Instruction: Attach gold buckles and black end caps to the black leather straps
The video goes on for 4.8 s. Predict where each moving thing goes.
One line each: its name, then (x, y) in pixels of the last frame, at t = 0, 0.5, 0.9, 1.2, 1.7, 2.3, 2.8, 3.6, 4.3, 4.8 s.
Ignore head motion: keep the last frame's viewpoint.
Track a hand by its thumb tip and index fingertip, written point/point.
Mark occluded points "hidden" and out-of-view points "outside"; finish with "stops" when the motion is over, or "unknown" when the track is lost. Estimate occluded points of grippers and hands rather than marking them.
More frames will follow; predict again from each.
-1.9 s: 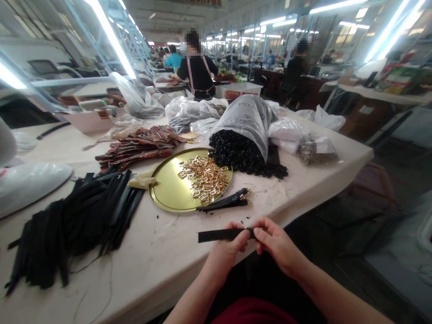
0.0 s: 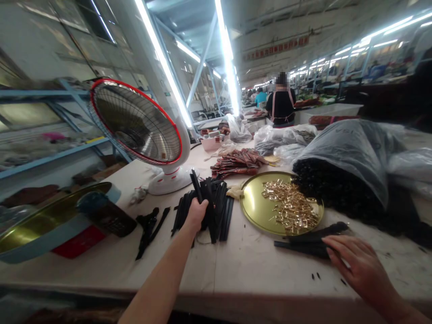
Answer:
black leather strap with gold buckle: (309, 249) (299, 244) stops
bunch of black leather straps: (200, 200) (246, 211) (319, 262) (332, 272) (349, 284) (367, 291) (363, 281) (371, 292) (379, 304) (376, 305)
left hand: (210, 197)/(209, 196) (253, 224)/(254, 228) (323, 259)/(344, 275) (333, 257)/(360, 278) (358, 274)/(373, 290) (363, 265)/(376, 271) (370, 273)/(383, 284) (380, 283)/(398, 297) (389, 295)/(397, 311) (370, 279)/(381, 291)
right hand: (329, 255)/(324, 243) (304, 255)/(296, 240) (311, 237)/(304, 247) (337, 247)/(333, 262) (358, 256)/(355, 270) (408, 323)/(406, 309) (382, 269)/(374, 270) (378, 265)/(370, 278) (373, 271)/(365, 282) (380, 269)/(376, 281)

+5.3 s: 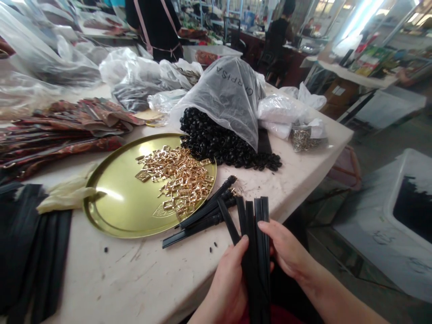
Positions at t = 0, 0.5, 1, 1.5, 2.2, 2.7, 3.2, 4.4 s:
bunch of black leather straps: (254, 259) (260, 270) (261, 262) (259, 262) (250, 258) (250, 260) (255, 271) (248, 261)
left hand: (250, 237)/(262, 241) (257, 245)/(264, 245) (257, 243)/(257, 231) (265, 250)/(261, 234) (245, 233)/(247, 232) (245, 235)/(245, 231) (253, 247)/(254, 245) (258, 239)/(257, 241)
right hand: (258, 222)/(256, 233) (261, 230)/(254, 236) (268, 219)/(259, 223) (265, 225)/(253, 223) (259, 220)/(249, 217) (261, 218)/(252, 217) (261, 228)/(254, 231) (279, 234)/(277, 231)

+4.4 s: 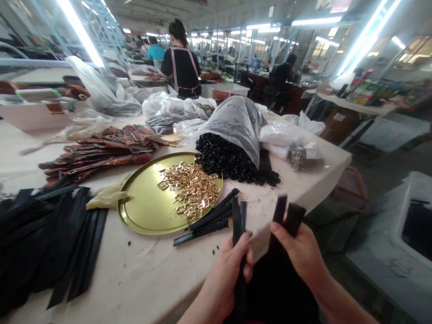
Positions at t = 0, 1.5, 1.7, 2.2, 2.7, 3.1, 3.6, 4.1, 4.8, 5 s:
bunch of black leather straps: (242, 252) (259, 238) (249, 251) (253, 248) (254, 243) (257, 246) (265, 253) (267, 248) (265, 257) (270, 260)
left hand: (250, 234)/(251, 239) (263, 247)/(261, 242) (247, 236)/(257, 240) (252, 236)/(262, 243) (253, 233)/(258, 235) (255, 236)/(259, 234) (269, 250)/(265, 245) (256, 238)/(262, 235) (263, 249)/(259, 246) (259, 252)/(259, 236)
right hand: (267, 230)/(266, 229) (264, 215)/(260, 224) (266, 219)/(262, 226) (258, 225)/(261, 235) (259, 217)/(261, 223) (263, 217)/(260, 225) (274, 223)/(261, 226) (265, 222)/(262, 223) (264, 233)/(262, 236) (267, 236)/(262, 239)

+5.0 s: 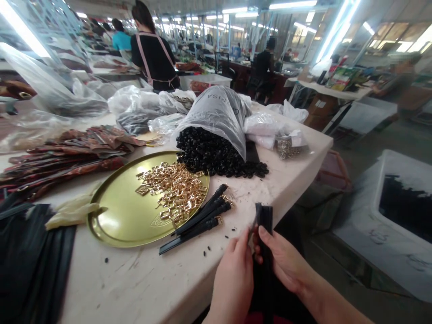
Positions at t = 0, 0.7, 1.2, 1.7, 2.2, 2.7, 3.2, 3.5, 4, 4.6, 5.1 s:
bunch of black leather straps: (264, 254) (260, 266) (252, 258) (249, 263) (245, 275) (236, 302) (215, 268) (191, 246) (196, 240) (199, 255) (199, 254)
small black end cap: hidden hidden hidden hidden hidden hidden hidden (241, 176) (229, 185) (218, 214) (214, 233)
left hand: (252, 248)/(251, 231) (264, 259)/(277, 271) (249, 242)/(264, 255) (241, 243)/(266, 265) (249, 252)/(256, 267) (252, 280)/(251, 288) (230, 250)/(228, 263) (206, 234)/(204, 243) (207, 224)/(208, 227) (215, 238)/(216, 240) (214, 243)/(212, 242)
right hand: (259, 230)/(254, 234) (258, 238)/(250, 236) (249, 227)/(239, 237) (245, 231)/(237, 239) (243, 242)/(232, 241) (244, 254)/(245, 252) (233, 227)/(235, 236) (241, 181)/(240, 181) (231, 189)/(231, 188) (222, 217)/(225, 216) (219, 228)/(218, 223)

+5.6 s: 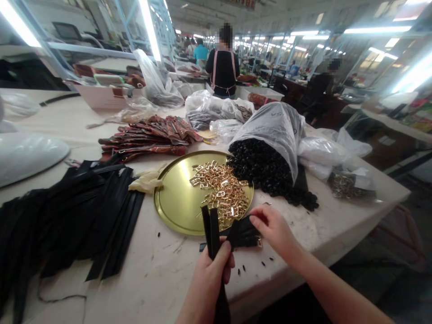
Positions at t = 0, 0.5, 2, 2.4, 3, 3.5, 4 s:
bunch of black leather straps: (217, 252) (213, 256) (240, 265) (248, 264) (255, 281) (253, 276) (252, 272)
gold buckle: hidden (243, 205) (270, 250) (261, 263) (272, 278) (271, 278) (263, 269)
left hand: (234, 243)/(232, 243) (230, 242)/(227, 243) (259, 263)/(258, 264) (263, 269)/(259, 268) (277, 283)/(270, 284) (275, 274)/(268, 287) (272, 273)/(265, 281)
right hand: (249, 222)/(247, 219) (244, 206)/(244, 208) (274, 249)/(265, 240) (266, 266)/(257, 255) (281, 275)/(278, 277) (279, 263)/(276, 273) (273, 270)/(270, 272)

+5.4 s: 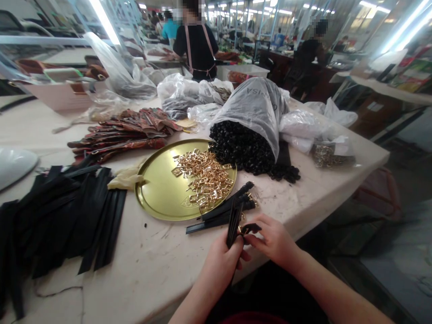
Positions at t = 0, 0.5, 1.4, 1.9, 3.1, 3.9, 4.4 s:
bunch of black leather straps: (232, 234) (231, 233) (237, 227) (235, 221) (228, 237) (237, 243) (234, 257)
gold buckle: (240, 230) (240, 226) (251, 227) (246, 216) (239, 233) hidden hidden
small black end cap: hidden hidden (280, 176) (259, 198) (243, 238) (249, 238) (255, 255)
left hand: (245, 237)/(246, 238) (242, 236)/(243, 235) (252, 226)/(248, 231) (250, 217)/(246, 223) (246, 236)/(240, 237) (251, 256)/(250, 239) (249, 272)/(249, 265)
right hand: (247, 237)/(243, 230) (246, 230)/(242, 218) (280, 184)/(276, 184) (261, 196)/(258, 205) (246, 239)/(243, 233) (251, 235)/(248, 228) (258, 252)/(256, 252)

